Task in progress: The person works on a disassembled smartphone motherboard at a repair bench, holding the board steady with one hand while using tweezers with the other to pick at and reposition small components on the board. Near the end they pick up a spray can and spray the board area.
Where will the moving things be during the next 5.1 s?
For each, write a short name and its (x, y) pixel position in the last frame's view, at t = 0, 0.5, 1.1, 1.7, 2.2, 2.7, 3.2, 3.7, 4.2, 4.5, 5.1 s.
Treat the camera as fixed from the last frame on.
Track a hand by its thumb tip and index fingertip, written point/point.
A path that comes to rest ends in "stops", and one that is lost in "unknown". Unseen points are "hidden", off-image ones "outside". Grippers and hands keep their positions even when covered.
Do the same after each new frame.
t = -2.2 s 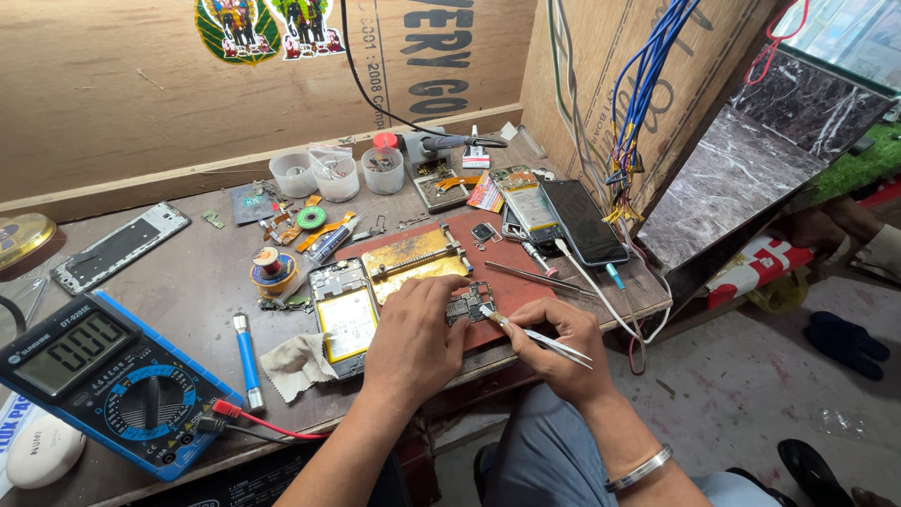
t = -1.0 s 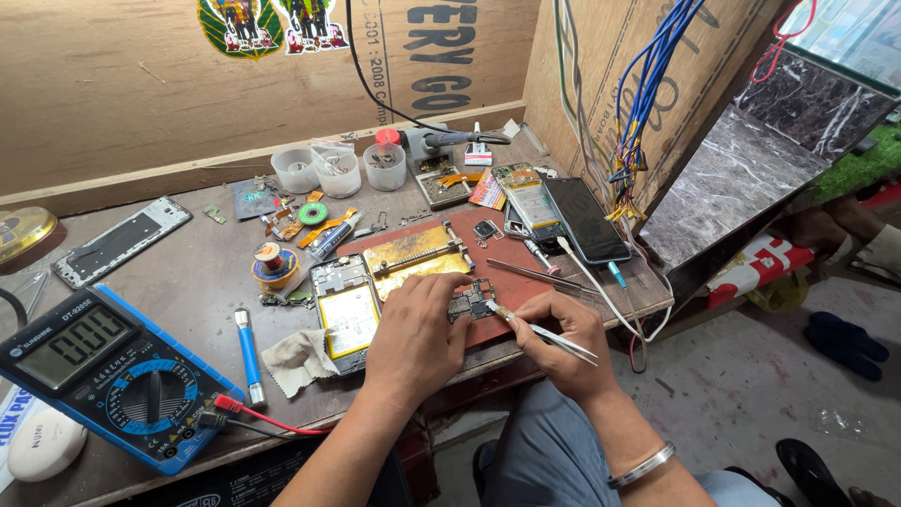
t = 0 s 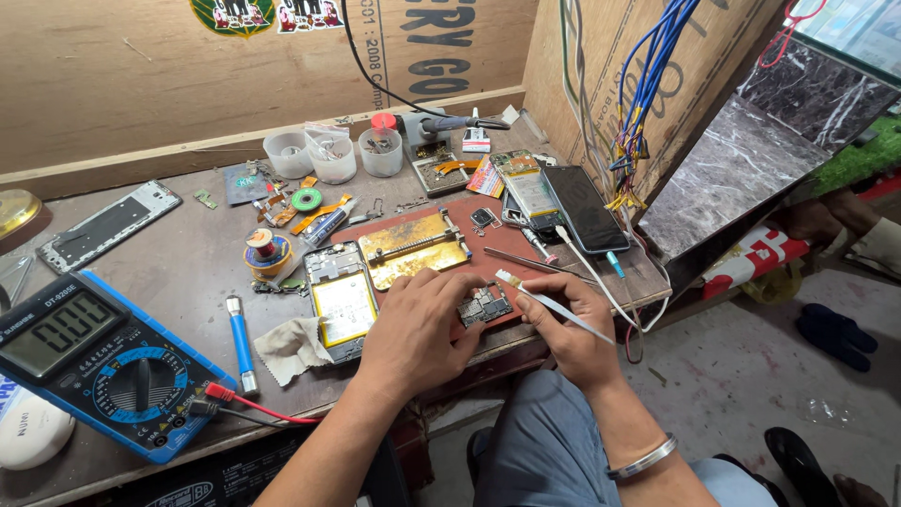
silver metal tweezers: (555, 306) (559, 308) (559, 328) (562, 325) (557, 326) (555, 327) (554, 327) (553, 329) (552, 325) (552, 327) (558, 322)
left hand: (479, 330)/(479, 282) (474, 324)/(473, 265) (467, 323)/(470, 263) (463, 324)/(470, 266) stops
right hand: (525, 301)/(526, 290) (527, 301)/(532, 290) (539, 325)/(536, 309) (540, 331)/(534, 319) (540, 336)/(533, 326) (540, 340)/(533, 328) (539, 337)/(531, 329) (536, 338)/(532, 331) (535, 333)/(534, 326) (534, 335)/(537, 329) (541, 331)/(545, 323)

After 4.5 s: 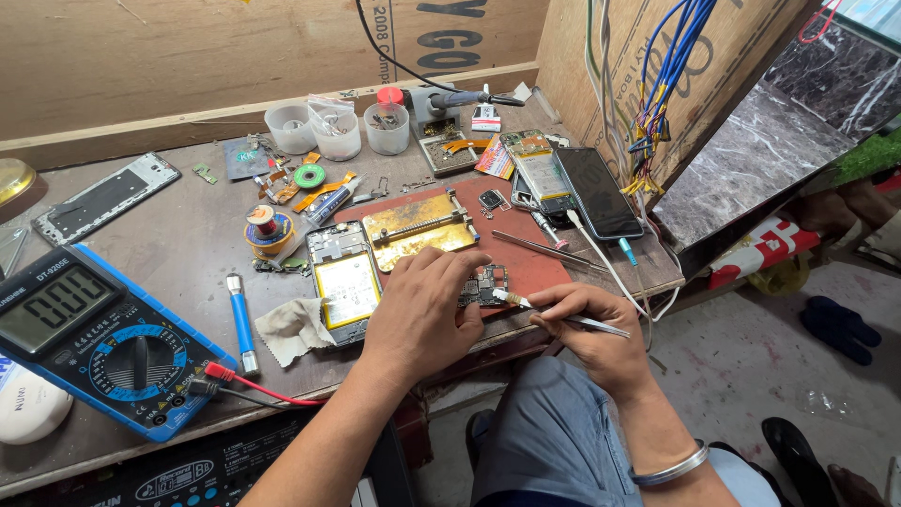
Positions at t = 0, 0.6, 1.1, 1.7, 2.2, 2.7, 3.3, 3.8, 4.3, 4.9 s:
silver metal tweezers: (562, 314) (569, 310) (587, 301) (608, 308) (588, 311) (588, 311) (567, 299) (551, 312) (551, 313) (546, 323)
right hand: (543, 322)/(546, 316) (550, 319)/(555, 310) (560, 297)/(571, 292) (574, 294)/(586, 296) (560, 302)/(570, 301) (558, 300)/(568, 300) (550, 309)/(554, 295) (534, 319)/(535, 305) (531, 316)/(535, 308) (525, 317)/(533, 317)

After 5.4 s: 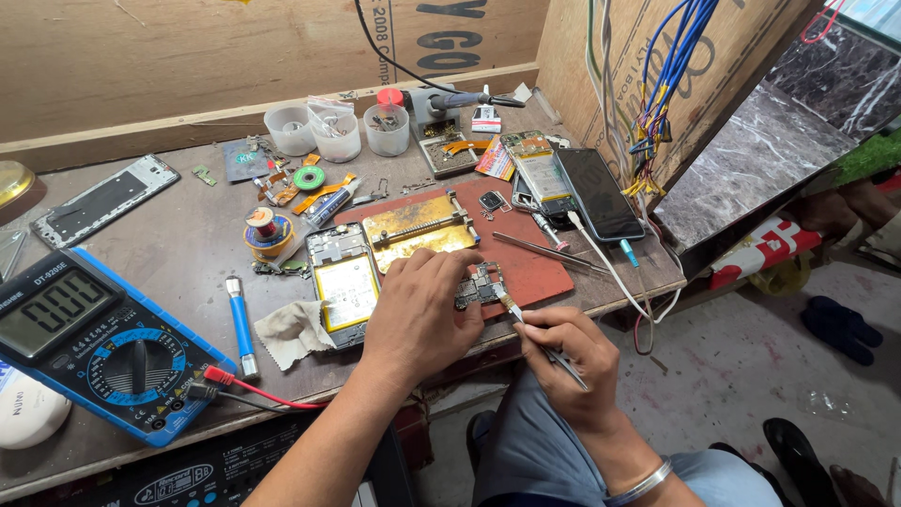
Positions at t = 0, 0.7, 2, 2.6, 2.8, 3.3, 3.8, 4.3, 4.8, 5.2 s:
silver metal tweezers: (541, 339) (576, 310) (553, 318) (553, 319) (552, 317) (552, 314) (558, 311) (567, 306) stops
right hand: (519, 331)/(528, 331) (559, 310)/(575, 306) (541, 324)/(547, 315) (537, 325)/(541, 316) (538, 323)/(542, 315) (539, 322)/(542, 314) (548, 319)/(553, 311) (562, 316)/(571, 307) (566, 318)/(576, 307) (560, 316)/(568, 305)

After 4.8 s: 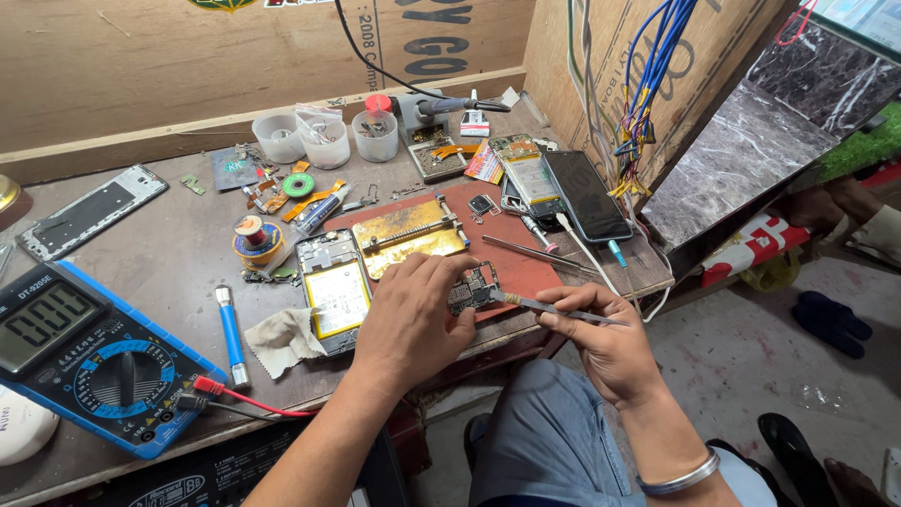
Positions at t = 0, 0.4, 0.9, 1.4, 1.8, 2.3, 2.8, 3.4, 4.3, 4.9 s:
silver metal tweezers: (559, 310) (557, 308) (555, 310) (554, 310) (556, 307) (562, 310) (579, 319) (587, 329) (618, 291) (628, 297)
right hand: (555, 320)/(564, 309) (549, 318)/(557, 306) (545, 319)/(550, 308) (545, 321)/(549, 312) (551, 319)/(556, 307) (555, 319)/(561, 306) (585, 338)/(569, 329) (603, 350)/(583, 343) (609, 294)/(612, 288) (601, 299)/(606, 284)

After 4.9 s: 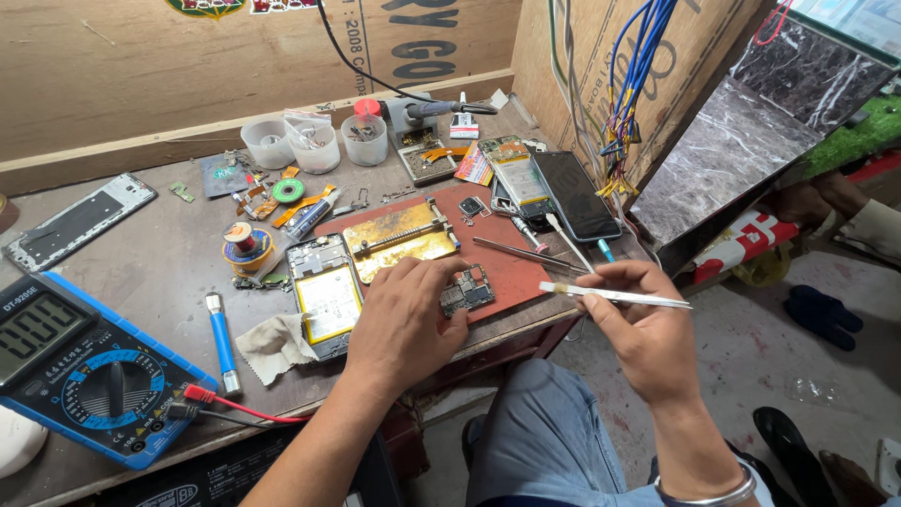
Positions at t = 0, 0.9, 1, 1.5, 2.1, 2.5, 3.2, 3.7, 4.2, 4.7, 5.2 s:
silver metal tweezers: (615, 296) (569, 301) (556, 303) (548, 312) (544, 314) (540, 313) (539, 313) (543, 313) (593, 297) (597, 301) (577, 316)
right hand: (589, 298)/(594, 283) (547, 302)/(549, 291) (536, 309)/(540, 297) (524, 313)/(527, 305) (519, 315)/(521, 307) (519, 316)/(520, 306) (520, 316)/(520, 307) (522, 319)/(522, 312) (571, 292)/(579, 291) (574, 287)/(589, 297) (558, 311)/(565, 304)

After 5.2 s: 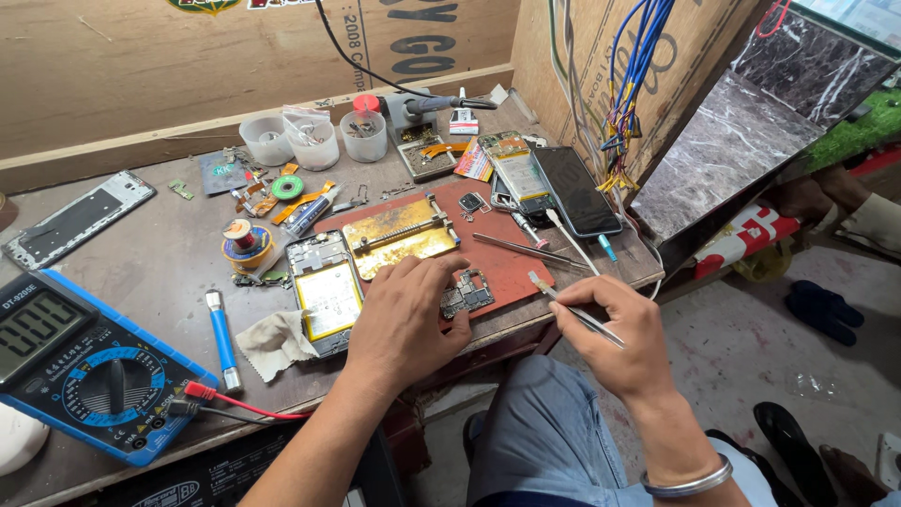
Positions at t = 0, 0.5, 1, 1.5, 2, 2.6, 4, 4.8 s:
silver metal tweezers: (577, 311) (604, 315) (535, 336) (528, 333) (529, 330) (519, 336) (606, 307) (529, 329)
smartphone motherboard: (466, 293) (467, 292) (463, 294) (464, 294) (463, 295) (455, 305) (456, 305) (467, 317)
left hand: (463, 314)/(462, 262) (461, 314)/(463, 262) (461, 317)/(461, 265) (464, 317)/(462, 266) (466, 315)/(463, 264) (483, 329)/(462, 263) (497, 340)/(452, 236) (491, 358)/(469, 238)
right hand: (558, 307)/(565, 299) (568, 309)/(575, 306) (515, 337)/(526, 327) (509, 333)/(516, 324) (510, 326)/(519, 324) (501, 333)/(510, 330) (582, 290)/(594, 296) (516, 335)/(517, 318)

